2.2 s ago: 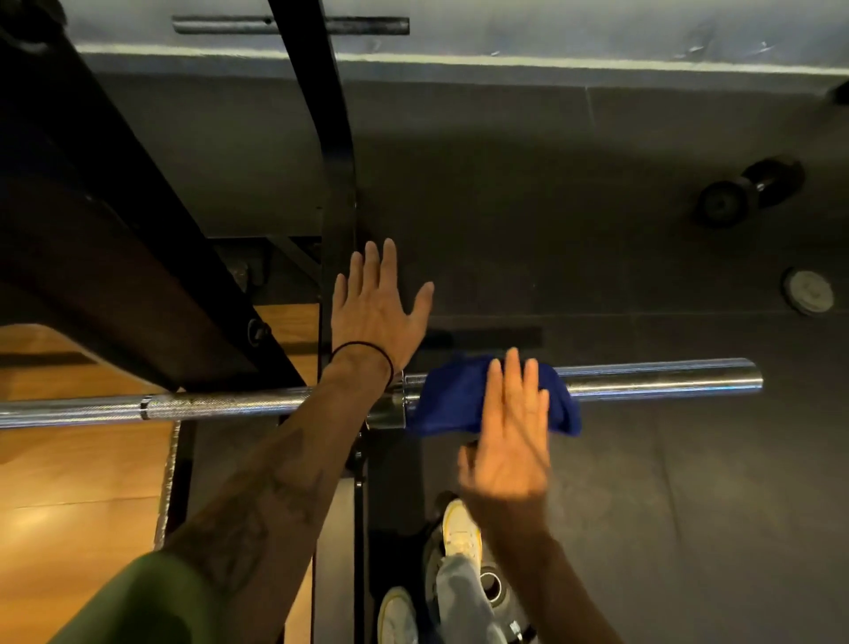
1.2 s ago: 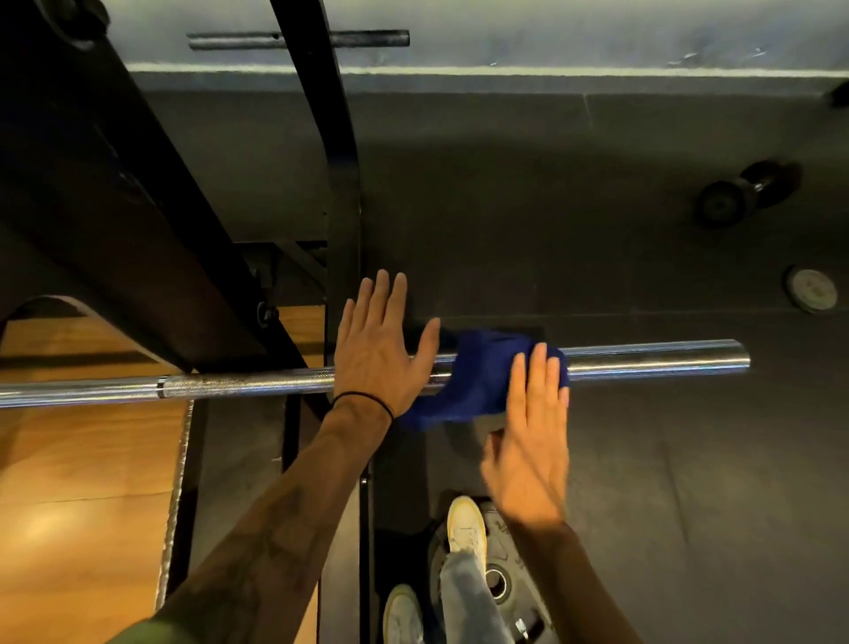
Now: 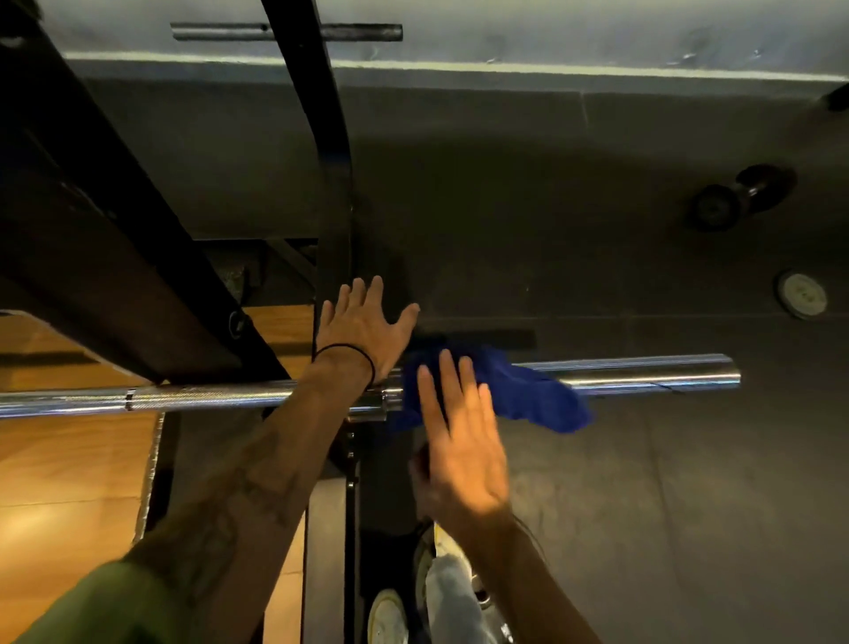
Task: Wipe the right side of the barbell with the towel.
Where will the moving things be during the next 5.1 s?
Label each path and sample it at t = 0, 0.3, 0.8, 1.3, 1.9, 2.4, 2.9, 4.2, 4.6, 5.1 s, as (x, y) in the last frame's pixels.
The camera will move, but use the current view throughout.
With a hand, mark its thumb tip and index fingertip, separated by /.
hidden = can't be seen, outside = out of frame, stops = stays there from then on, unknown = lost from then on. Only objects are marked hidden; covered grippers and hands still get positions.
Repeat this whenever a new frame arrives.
blue towel: (488, 390) (510, 386) (481, 388) (515, 388) (493, 391) (494, 383) (496, 384) (491, 384) (465, 390) (509, 385)
left hand: (411, 305)/(373, 274) (416, 284)/(388, 250) (436, 332)/(402, 285) (444, 338)/(405, 287) (446, 336)/(408, 282) (441, 314)/(402, 271) (422, 290)/(402, 265) (450, 324)/(412, 273) (447, 313)/(411, 278) (435, 288)/(409, 258)
right hand: (422, 447)/(436, 362) (437, 431)/(455, 367) (489, 434)/(500, 355) (437, 434)/(485, 358) (478, 441)/(515, 363) (434, 456)/(440, 373) (520, 425)/(528, 356) (450, 457)/(442, 377) (497, 446)/(488, 370) (524, 424)/(529, 364)

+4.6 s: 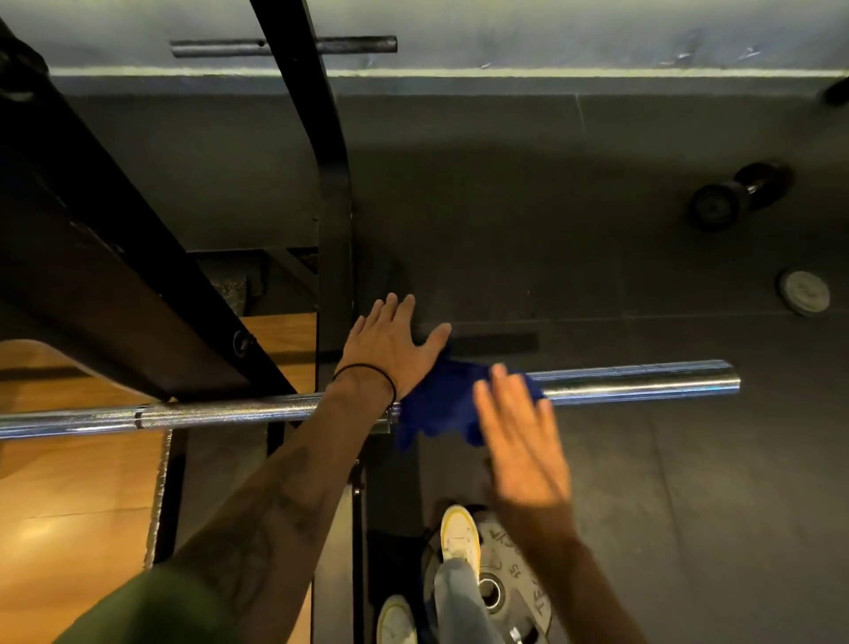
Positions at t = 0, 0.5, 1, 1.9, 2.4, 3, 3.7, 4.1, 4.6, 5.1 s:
blue towel: (464, 401) (507, 396) (516, 393) (496, 397) (540, 396) (535, 391) (584, 386) (582, 390) (567, 392) (577, 388)
left hand: (444, 325)/(409, 291) (432, 300)/(406, 271) (445, 335)/(404, 288) (445, 330)/(412, 289) (435, 311)/(400, 277) (487, 344)/(452, 307) (488, 340)/(448, 297) (485, 340)/(451, 299) (478, 335)/(443, 287) (475, 322)/(440, 273)
right hand: (497, 455)/(486, 381) (522, 434)/(526, 375) (475, 436)/(470, 386) (549, 438)/(536, 379) (512, 410)/(533, 364) (549, 430)/(538, 372) (522, 455)/(524, 366) (512, 455)/(524, 370) (562, 449)/(534, 382) (587, 448)/(581, 366)

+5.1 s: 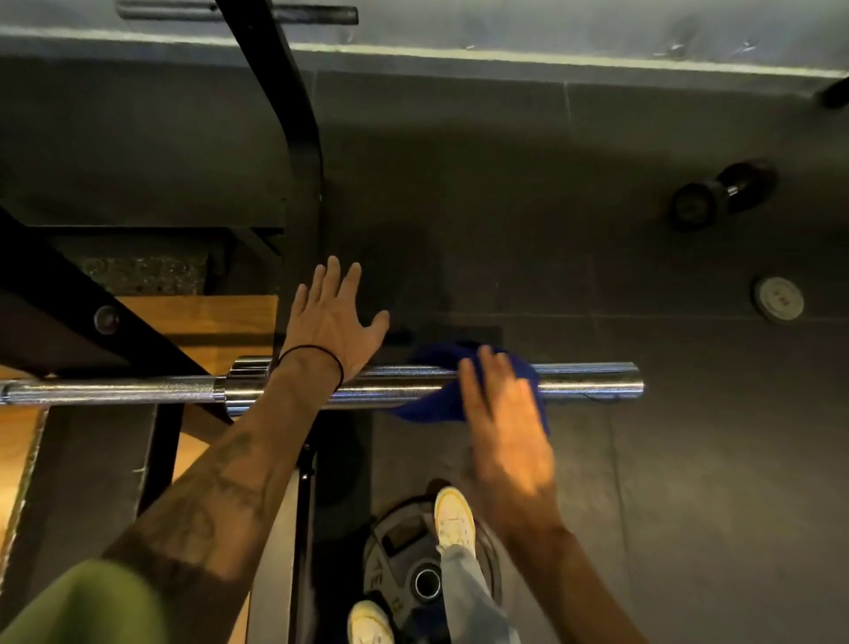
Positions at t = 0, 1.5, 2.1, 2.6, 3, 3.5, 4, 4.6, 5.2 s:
blue towel: (478, 385) (468, 388) (512, 393) (488, 372) (485, 388) (522, 395) (539, 392) (518, 394) (550, 384)
left hand: (385, 311)/(353, 258) (409, 331)/(379, 280) (406, 302)/(375, 255) (408, 287)/(400, 265) (433, 338)/(394, 289) (431, 322)/(389, 274) (428, 320)/(389, 274) (422, 294)/(391, 251) (449, 321)/(411, 271)
right hand: (486, 448)/(479, 363) (468, 464)/(475, 378) (434, 400)/(481, 350) (420, 435)/(441, 370) (409, 457)/(440, 385) (508, 410)/(545, 357) (447, 425)/(490, 367) (515, 412)/(544, 356) (477, 413)/(526, 366)

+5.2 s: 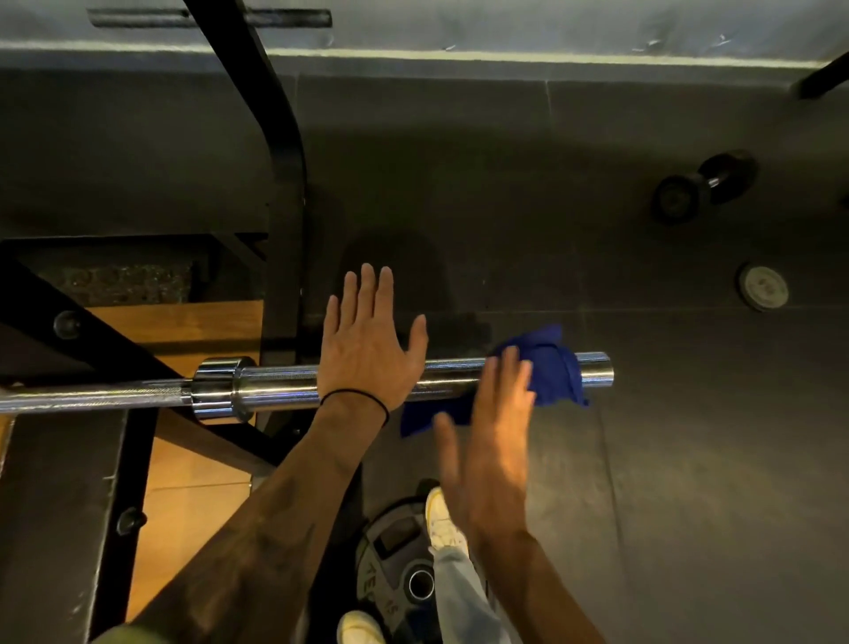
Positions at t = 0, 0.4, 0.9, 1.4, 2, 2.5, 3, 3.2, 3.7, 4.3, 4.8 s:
blue towel: (520, 374) (532, 374) (472, 376) (512, 391) (503, 369) (543, 372) (533, 378) (545, 377) (522, 379) (531, 388) (501, 369)
left hand: (418, 316)/(380, 267) (419, 317)/(383, 267) (415, 320)/(385, 266) (417, 301)/(378, 248) (421, 295)/(386, 246) (460, 322)/(435, 274) (463, 359)/(432, 303) (461, 355)/(428, 301) (458, 334)/(426, 279) (456, 317)/(421, 268) (454, 307)/(421, 259)
right hand: (448, 407)/(496, 358) (433, 415)/(483, 360) (447, 430)/(469, 366) (502, 405)/(530, 348) (430, 412)/(460, 355) (515, 374)/(545, 333) (468, 412)/(501, 352) (535, 401)/(570, 348) (458, 416)/(499, 354) (484, 402)/(532, 344) (463, 418)/(481, 357)

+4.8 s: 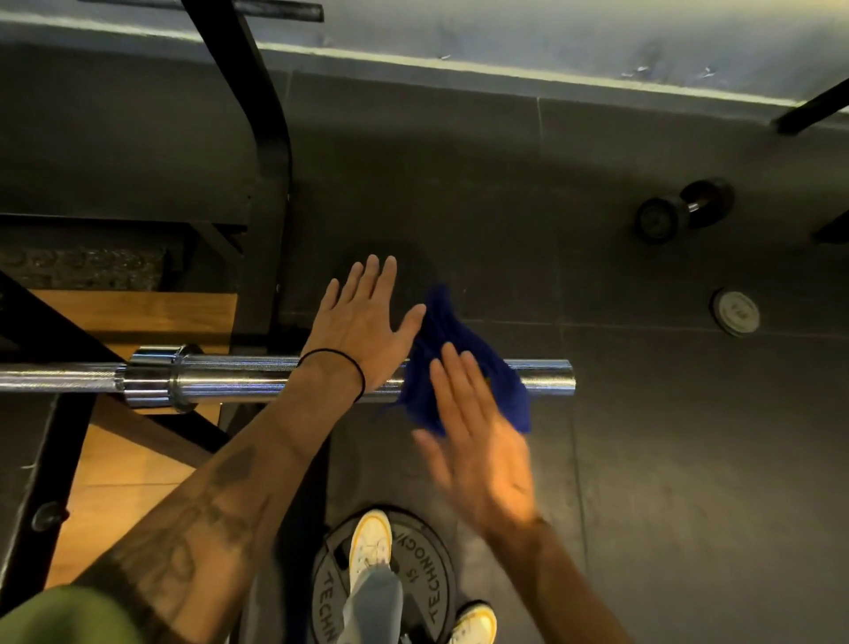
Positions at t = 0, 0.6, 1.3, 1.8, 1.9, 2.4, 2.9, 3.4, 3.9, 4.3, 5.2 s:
blue towel: (460, 370) (506, 386) (525, 374) (504, 371) (525, 378) (509, 379) (500, 380) (506, 381) (516, 376) (502, 380) (486, 381)
left hand: (417, 304)/(387, 253) (412, 319)/(397, 288) (426, 331)/(398, 287) (419, 309)/(391, 266) (419, 310)/(391, 266) (422, 306)/(392, 261) (423, 290)/(392, 245) (421, 273)/(408, 244) (439, 332)/(412, 274) (434, 315)/(409, 261) (435, 315)/(414, 271)
right hand: (417, 420)/(441, 357) (500, 377)/(520, 334) (476, 424)/(516, 364) (494, 394)/(525, 343) (501, 391)/(545, 348) (429, 408)/(465, 350) (494, 384)/(533, 341) (413, 409)/(468, 351) (441, 427)/(486, 366) (484, 401)/(528, 346) (424, 418)/(464, 359)

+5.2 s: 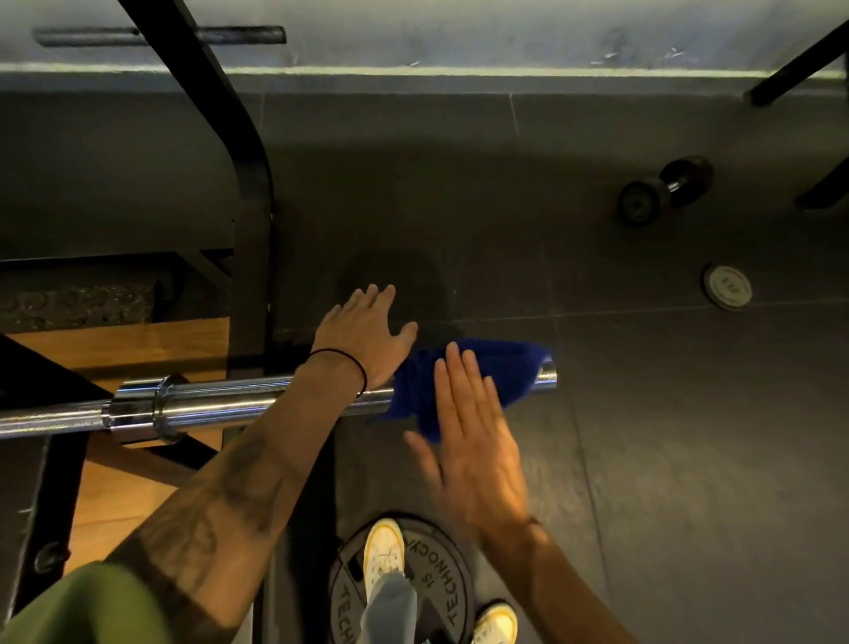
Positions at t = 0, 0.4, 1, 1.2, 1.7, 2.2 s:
blue towel: (467, 382) (477, 385) (466, 387) (457, 383) (451, 373) (447, 372)
left hand: (414, 321)/(390, 281) (402, 334)/(381, 295) (396, 319)/(379, 287) (394, 314)/(378, 287) (392, 294)/(373, 269) (391, 288)/(369, 258)
right hand: (409, 424)/(444, 362) (495, 386)/(533, 339) (446, 431)/(486, 364) (476, 399)/(528, 347) (414, 437)/(429, 371) (447, 428)/(451, 368)

